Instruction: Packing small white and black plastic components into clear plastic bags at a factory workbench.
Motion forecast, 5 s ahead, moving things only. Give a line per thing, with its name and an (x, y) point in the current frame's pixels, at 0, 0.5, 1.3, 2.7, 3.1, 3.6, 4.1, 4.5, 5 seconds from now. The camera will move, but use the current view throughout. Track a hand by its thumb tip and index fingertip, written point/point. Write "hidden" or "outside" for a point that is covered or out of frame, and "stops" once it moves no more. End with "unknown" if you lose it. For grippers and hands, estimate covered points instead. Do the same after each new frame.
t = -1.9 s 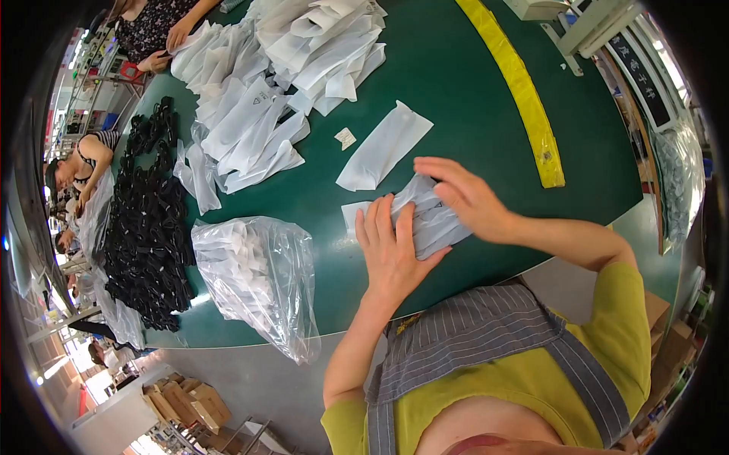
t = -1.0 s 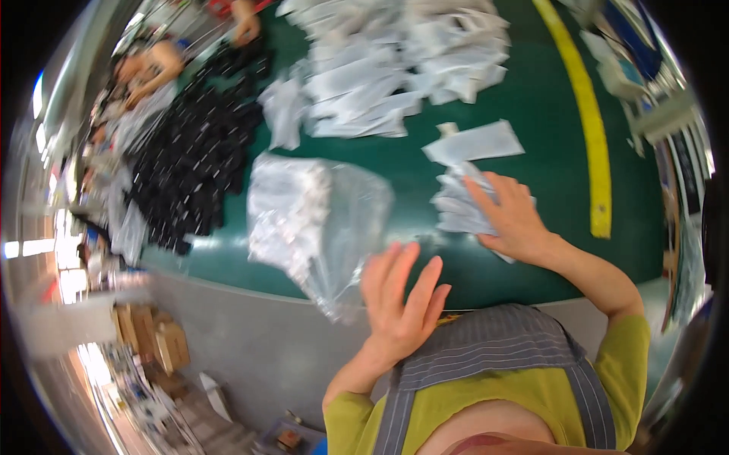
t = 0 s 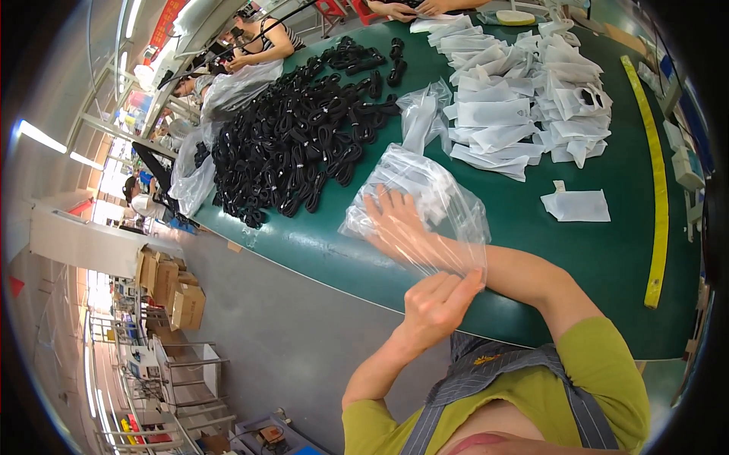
clear plastic bag of white pouches: (416, 210) (432, 210) (432, 210) (432, 210) (432, 210) (432, 210) (432, 210) (432, 211) (445, 213)
stack of white pouches: hidden hidden hidden (572, 270) (574, 271) (574, 277) (571, 276) (508, 255) (449, 208)
left hand: (471, 281)/(478, 268) (459, 267)/(458, 243) (549, 219)/(549, 213) (576, 292)/(587, 266) (576, 299)/(587, 262) (575, 308)/(584, 262) (567, 310)/(579, 264) (465, 256)/(469, 240) (475, 273)/(492, 267)
right hand: (372, 235)/(372, 196) (426, 248)/(414, 235) (568, 169)/(572, 161) (599, 249)/(597, 232) (590, 217)/(589, 198) (596, 228)/(595, 210) (577, 308)/(580, 254) (520, 293)/(520, 230) (447, 229)/(455, 190)

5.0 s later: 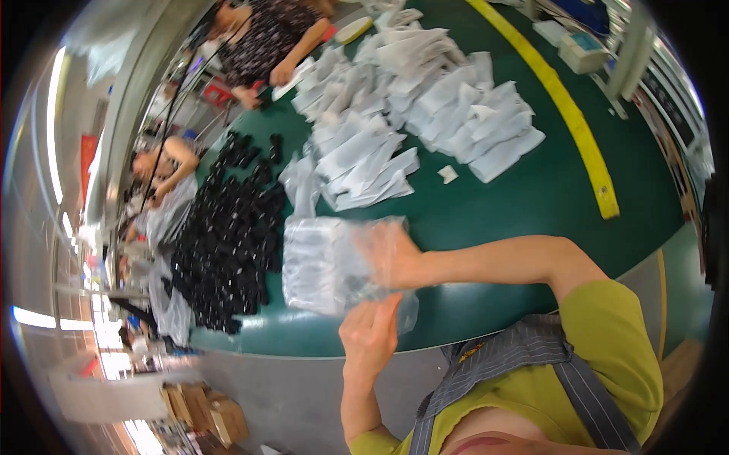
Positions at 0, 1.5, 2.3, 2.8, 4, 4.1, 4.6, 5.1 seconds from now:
stack of white pouches: hidden (507, 220) (506, 232) (517, 213) (513, 236) (513, 238) (492, 233) (366, 292)
left hand: (391, 304)/(398, 294) (499, 233)/(505, 208) (515, 240)/(520, 218) (530, 231)/(526, 204) (519, 266)/(502, 209) (518, 269)/(492, 206) (411, 292)/(384, 274) (389, 305)/(388, 295)
right hand: (370, 268)/(359, 232) (481, 171)/(476, 161) (522, 195)/(513, 179) (527, 137)/(517, 127) (512, 199)/(499, 193) (521, 224)/(503, 209) (521, 259)/(486, 221) (372, 311)/(359, 289)

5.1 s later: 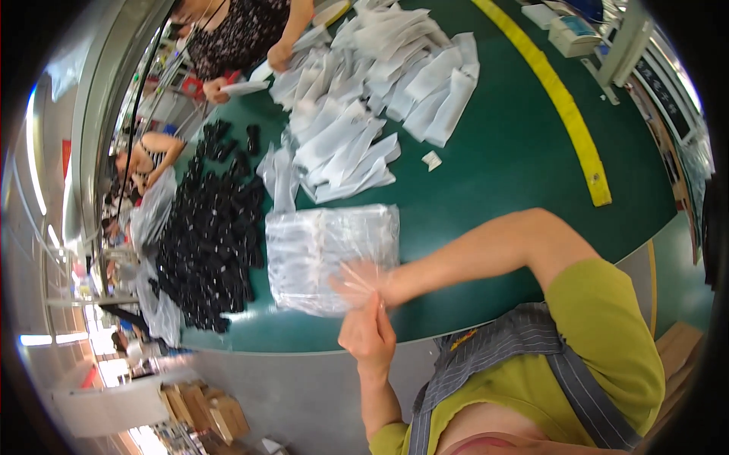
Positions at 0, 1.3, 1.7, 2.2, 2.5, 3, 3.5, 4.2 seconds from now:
stack of white pouches: hidden (477, 213) (500, 234) (504, 221) (501, 216) (487, 219) (486, 220) (476, 227)
left hand: (375, 301)/(374, 291) (477, 239)/(482, 216) (506, 247)/(507, 228) (521, 240)/(516, 207) (519, 237)/(503, 200) (512, 247)/(490, 207) (501, 255)/(462, 195) (443, 203)/(442, 207)
right hand: (359, 304)/(343, 282) (517, 239)/(508, 212) (508, 210)/(495, 196) (526, 207)/(509, 198) (504, 176)/(487, 172) (488, 178)/(470, 172) (513, 254)/(481, 200) (514, 249)/(478, 207)

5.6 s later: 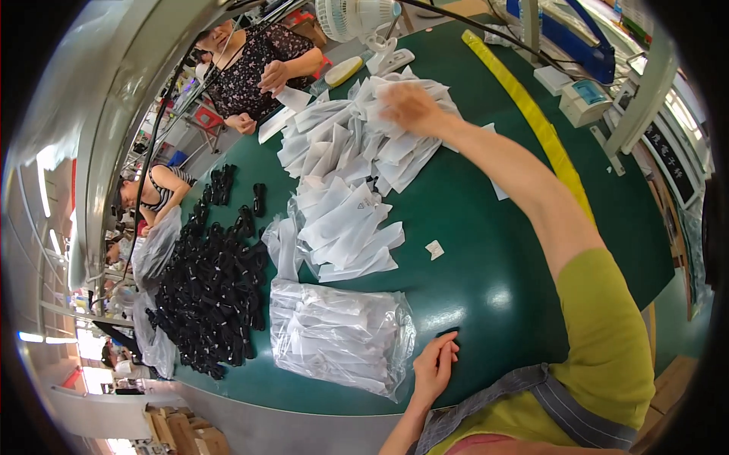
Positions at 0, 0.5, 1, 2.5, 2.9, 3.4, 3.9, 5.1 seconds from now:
stack of white pouches: hidden (468, 239) (484, 304) (499, 319) (502, 310) (491, 308) (363, 366) hidden
left hand: (450, 344)/(455, 332) (457, 311)/(448, 291) (450, 308)/(448, 305) (507, 340)/(499, 305) (508, 339)/(496, 294) (488, 343)/(461, 308) (371, 392)/(365, 388) (331, 340)/(305, 318)
right hand: (381, 123)/(382, 108) (442, 224)/(448, 216) (516, 291)/(515, 277) (517, 273)/(502, 267) (512, 258)/(497, 250) (526, 325)/(493, 296) (401, 382)/(356, 365) (408, 346)/(402, 324)

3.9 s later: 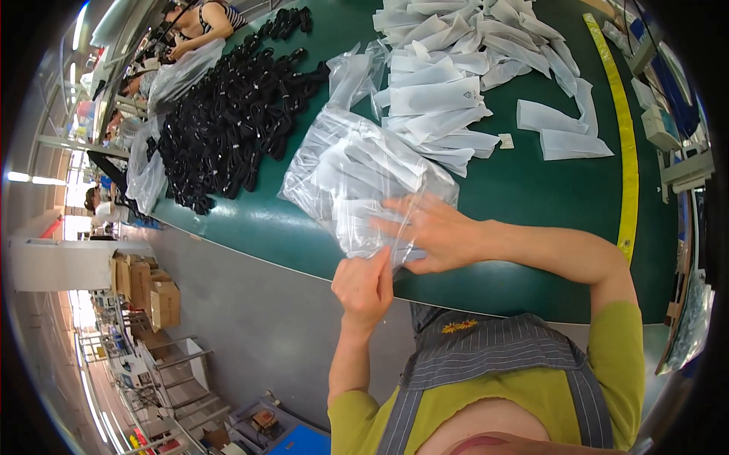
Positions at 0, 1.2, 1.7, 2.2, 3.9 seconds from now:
clear plastic bag of white pouches: (364, 185) (372, 202) (367, 204) (382, 193) (363, 199)
left hand: (385, 256)/(385, 247) (359, 185)/(341, 152) (366, 155)/(356, 125) (381, 285)/(399, 294) (415, 276)/(440, 287)
right hand: (414, 262)/(380, 220) (433, 228)/(440, 200) (436, 218)/(438, 202) (441, 253)/(433, 255) (455, 203)/(445, 194)

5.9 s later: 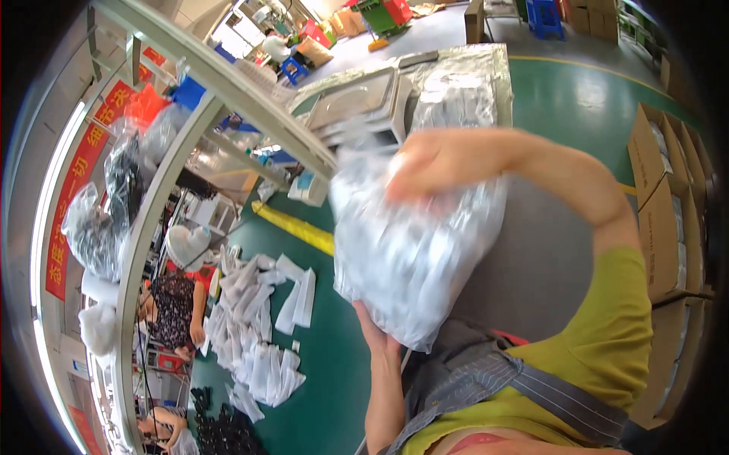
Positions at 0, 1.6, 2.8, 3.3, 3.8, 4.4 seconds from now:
left hand: (359, 298)/(373, 279) (195, 411)/(240, 355) (94, 402)/(94, 407) unknown
right hand: (390, 197)/(423, 206) (325, 151)/(314, 141) (259, 370)/(250, 358) (267, 363)/(266, 353) (292, 371)/(270, 360) (301, 337)/(299, 333)

